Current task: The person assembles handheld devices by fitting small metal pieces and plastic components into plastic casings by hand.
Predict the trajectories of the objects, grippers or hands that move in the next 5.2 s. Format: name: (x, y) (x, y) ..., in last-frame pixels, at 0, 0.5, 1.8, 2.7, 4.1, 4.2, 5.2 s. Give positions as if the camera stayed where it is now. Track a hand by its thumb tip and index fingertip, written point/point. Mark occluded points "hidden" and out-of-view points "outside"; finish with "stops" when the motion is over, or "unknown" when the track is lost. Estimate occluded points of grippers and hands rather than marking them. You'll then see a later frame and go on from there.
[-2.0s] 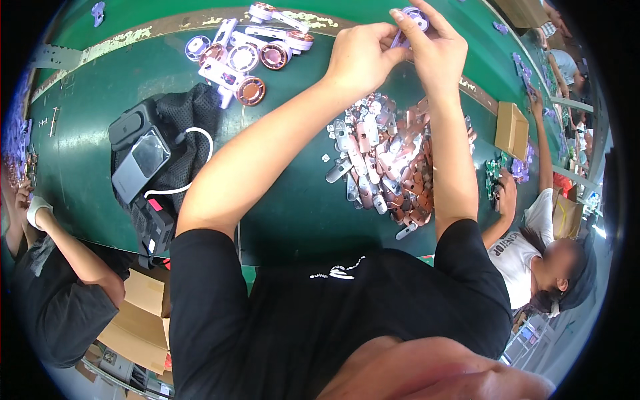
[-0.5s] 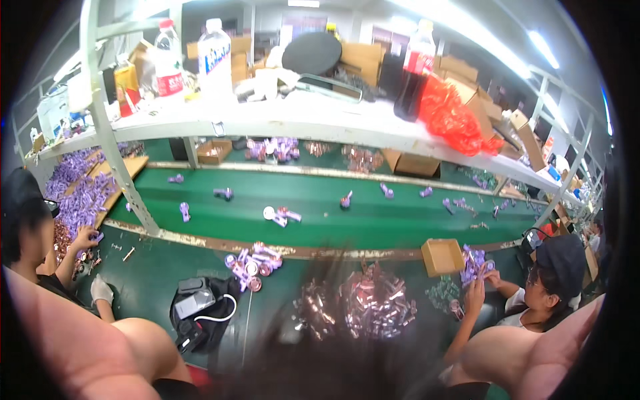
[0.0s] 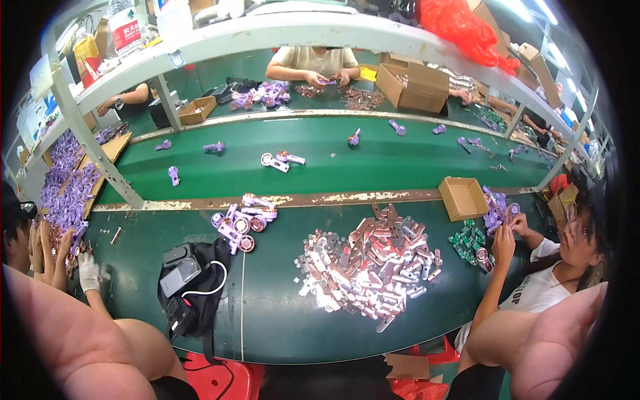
purple fan casing: (257, 202) (257, 202) (257, 202) (257, 202) (267, 189) (269, 181) (347, 194)
rose-gold cover plate: hidden hidden (330, 196) (344, 214) hidden hidden (336, 201)

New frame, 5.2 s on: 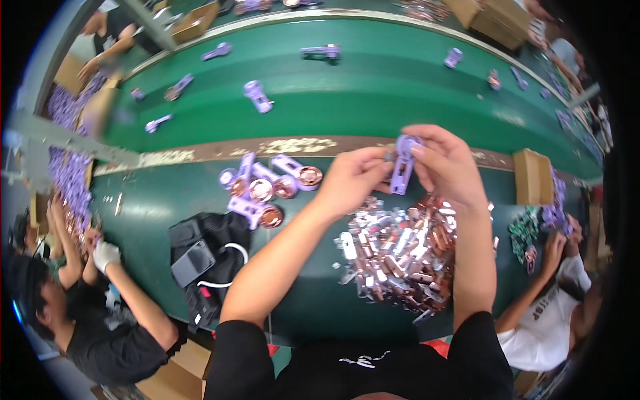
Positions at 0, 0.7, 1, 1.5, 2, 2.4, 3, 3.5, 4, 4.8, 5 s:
purple fan casing: (404, 162) (414, 162) (426, 164) (443, 165) (467, 93) stops
purple fan casing: (258, 96) (258, 96) (258, 96) (258, 96) (258, 96) (258, 96) (258, 96) (258, 96) (258, 96) (258, 96) (375, 87)
rose-gold cover plate: (388, 157) (396, 174) hidden hidden hidden hidden hidden hidden hidden hidden hidden
rose-gold cover plate: hidden hidden hidden hidden hidden hidden (373, 145) (377, 144) (394, 150) (383, 149) (386, 154)
left hand: (390, 164)/(398, 153) (391, 162)/(406, 169) (404, 175)/(405, 172) (387, 171)/(377, 158) (366, 148)/(356, 133) (377, 153)/(375, 148) (371, 141)/(366, 138) (377, 152)/(377, 142) (393, 160)/(392, 146) (385, 153)/(385, 151) (387, 156)/(391, 144)
right hand: (416, 148)/(406, 133) (411, 148)/(399, 135) (410, 151)/(399, 138) (395, 156)/(388, 139) (409, 191)/(402, 180) (392, 221)/(391, 211) (399, 195)/(402, 183) (387, 193)/(391, 189) (400, 152)/(399, 152) (392, 93)/(399, 76) (371, 94)/(371, 77)

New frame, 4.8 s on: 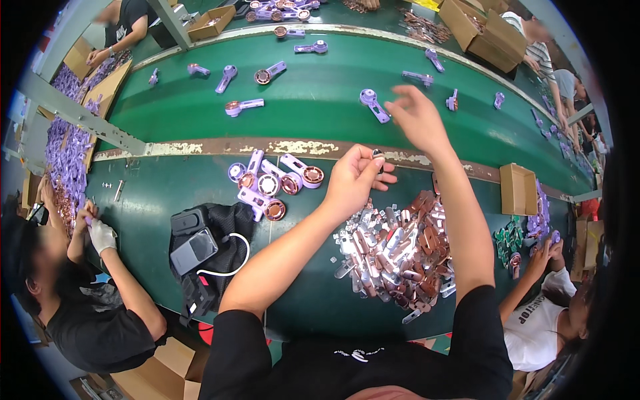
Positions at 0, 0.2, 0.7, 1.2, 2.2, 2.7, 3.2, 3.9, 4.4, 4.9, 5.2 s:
purple fan casing: (374, 105) (373, 100) (367, 146) (358, 156) (344, 159) (362, 150) (392, 129) (486, 151) stops
left hand: (380, 159)/(379, 158) (381, 163)/(385, 152) (372, 151)/(388, 153) (372, 153)/(388, 156) (383, 160)/(384, 156) (379, 163)/(375, 157) (379, 160)/(373, 156) (395, 203)/(396, 198) (377, 183)/(384, 173) (376, 180)/(382, 171) (386, 176)/(390, 171)
right hand: (388, 106)/(396, 91) (369, 106)/(369, 91) (382, 137)/(385, 121) (374, 146)/(381, 131) (371, 153)/(375, 135) (378, 140)/(386, 128) (392, 111)/(406, 104) (412, 192)/(412, 186) (400, 204)/(406, 201) (398, 202)/(403, 199) (399, 177)/(404, 178)

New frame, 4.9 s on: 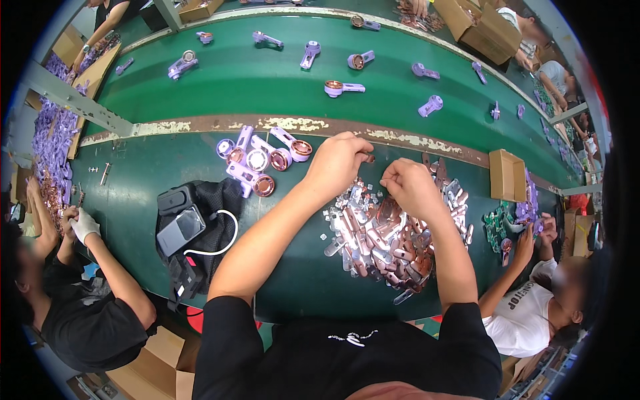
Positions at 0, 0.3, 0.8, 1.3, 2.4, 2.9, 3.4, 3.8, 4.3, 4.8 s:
purple fan casing: (343, 88) (343, 88) (343, 88) (374, 92) (386, 151) (386, 152) (389, 142) (386, 74) stops
rose-gold cover plate: (368, 158) (378, 159) (383, 152) (373, 146) hidden hidden hidden hidden hidden hidden
left hand: (364, 158)/(370, 149) (374, 154)/(378, 149) (378, 155)/(377, 146) (373, 148)/(372, 145) (376, 155)/(389, 158) (386, 158)/(389, 161) (382, 155)/(374, 155) (359, 103)/(344, 95) (352, 129)/(350, 125) (369, 181)/(369, 175)
right hand: (386, 180)/(391, 178) (387, 155)/(392, 156) (386, 153)/(389, 148) (374, 103)/(373, 81) (388, 132)/(377, 123) (388, 132)/(377, 125) (386, 142)/(384, 122) (372, 172)/(374, 169) (359, 191)/(364, 185) (382, 175)/(387, 175)

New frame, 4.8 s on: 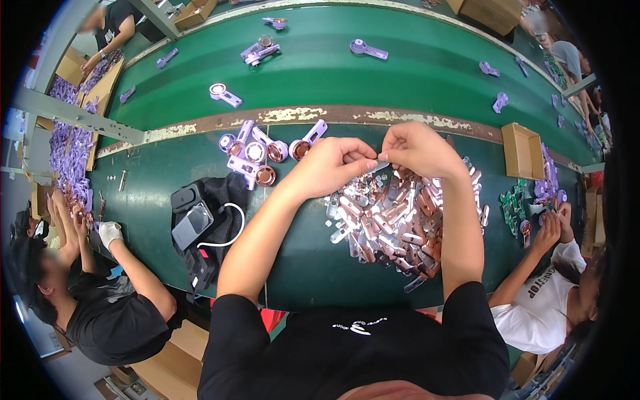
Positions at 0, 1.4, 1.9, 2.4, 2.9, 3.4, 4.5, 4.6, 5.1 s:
purple fan casing: (225, 95) (225, 95) (225, 95) (225, 95) (225, 95) (286, 81) (359, 127) stops
rose-gold cover plate: (377, 166) (367, 149) (367, 160) (355, 144) (372, 142) (373, 149) hidden hidden hidden
left hand: (371, 164)/(372, 159) (363, 149)/(359, 128) (364, 168)/(367, 138) (355, 142)/(358, 130) (372, 142)/(372, 137) (373, 140)/(380, 128) (359, 131)/(379, 129) (359, 130)/(378, 129) (374, 136)/(379, 131)
right hand: (385, 157)/(391, 157) (372, 150)/(372, 157) (379, 161)/(381, 162) (378, 141)/(377, 127) (382, 126)/(380, 122) (285, 94)/(285, 74) (374, 119)/(362, 100) (372, 120)/(361, 101) (368, 126)/(356, 107)

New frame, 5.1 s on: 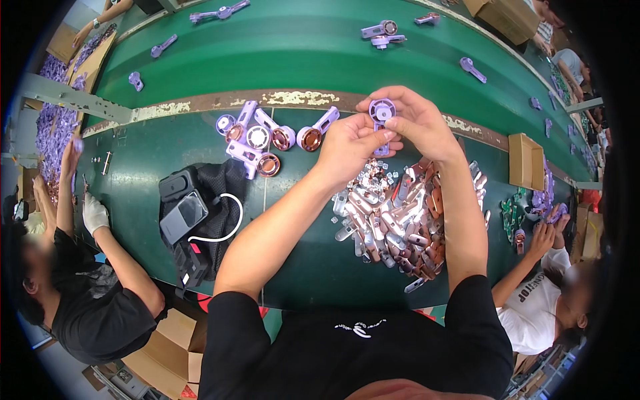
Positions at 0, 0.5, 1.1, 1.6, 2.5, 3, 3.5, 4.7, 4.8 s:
purple fan casing: (381, 124) (391, 94) (469, 75) stops
purple fan casing: (317, 132) (317, 132) (317, 132) (317, 132) (317, 132) (317, 132) (317, 132) (389, 118) (387, 115)
rose-gold cover plate: hidden hidden hidden (405, 142) (373, 121) (380, 124) hidden (376, 118) (374, 118)
left hand: (389, 131)/(393, 126) (384, 116)/(369, 104) (373, 110)/(370, 107) (397, 129)/(400, 120) (370, 119)/(374, 105) (378, 126)/(382, 121) (387, 131)/(388, 127) (369, 109)/(385, 116) (371, 110)/(386, 117)
right hand: (386, 120)/(374, 98) (395, 93)/(396, 65) (376, 199)/(383, 190) (402, 154)/(407, 152) (385, 142)/(386, 138) (386, 125)/(392, 124) (371, 113)/(367, 88) (410, 99)/(389, 92) (408, 96)/(390, 90)

